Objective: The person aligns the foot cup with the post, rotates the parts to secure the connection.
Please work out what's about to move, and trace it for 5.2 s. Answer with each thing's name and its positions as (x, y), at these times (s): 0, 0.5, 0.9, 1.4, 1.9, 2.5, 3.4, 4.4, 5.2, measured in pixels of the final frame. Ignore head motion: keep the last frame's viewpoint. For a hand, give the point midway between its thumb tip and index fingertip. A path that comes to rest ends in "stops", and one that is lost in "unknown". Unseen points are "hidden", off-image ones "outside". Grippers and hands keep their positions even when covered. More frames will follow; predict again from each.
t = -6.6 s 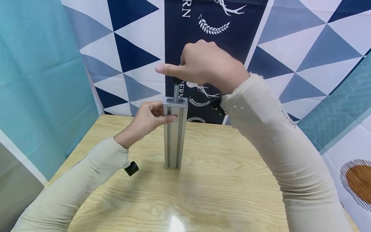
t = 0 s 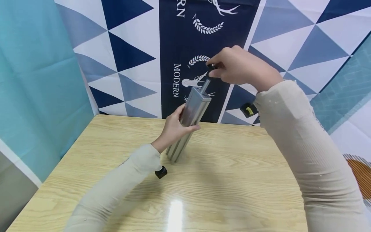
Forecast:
silver aluminum post: (187, 126) (185, 137) (168, 151) (155, 156) (155, 154) (154, 151) (156, 151) (155, 151) (153, 153)
black foot cup with threaded stem: (210, 72) (230, 105) (219, 131) (208, 137) (208, 134) (206, 130) (208, 132) (207, 133) (206, 136)
left hand: (200, 114) (205, 131) (194, 146) (181, 150) (180, 148) stops
right hand: (215, 70) (236, 99) (228, 125) (217, 133) (218, 132) (215, 130) (216, 131) (218, 133) (215, 136)

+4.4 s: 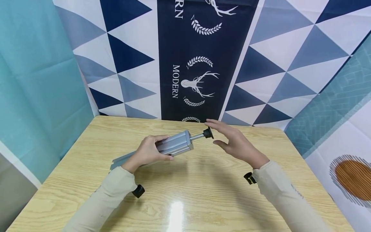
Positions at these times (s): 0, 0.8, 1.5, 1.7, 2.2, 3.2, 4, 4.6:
black foot cup with threaded stem: (206, 133) (204, 137) (205, 140) (205, 140) (206, 139) (206, 140) stops
right hand: (216, 134) (213, 137) (212, 139) (213, 140) (214, 137) (215, 140) (214, 143) (214, 143)

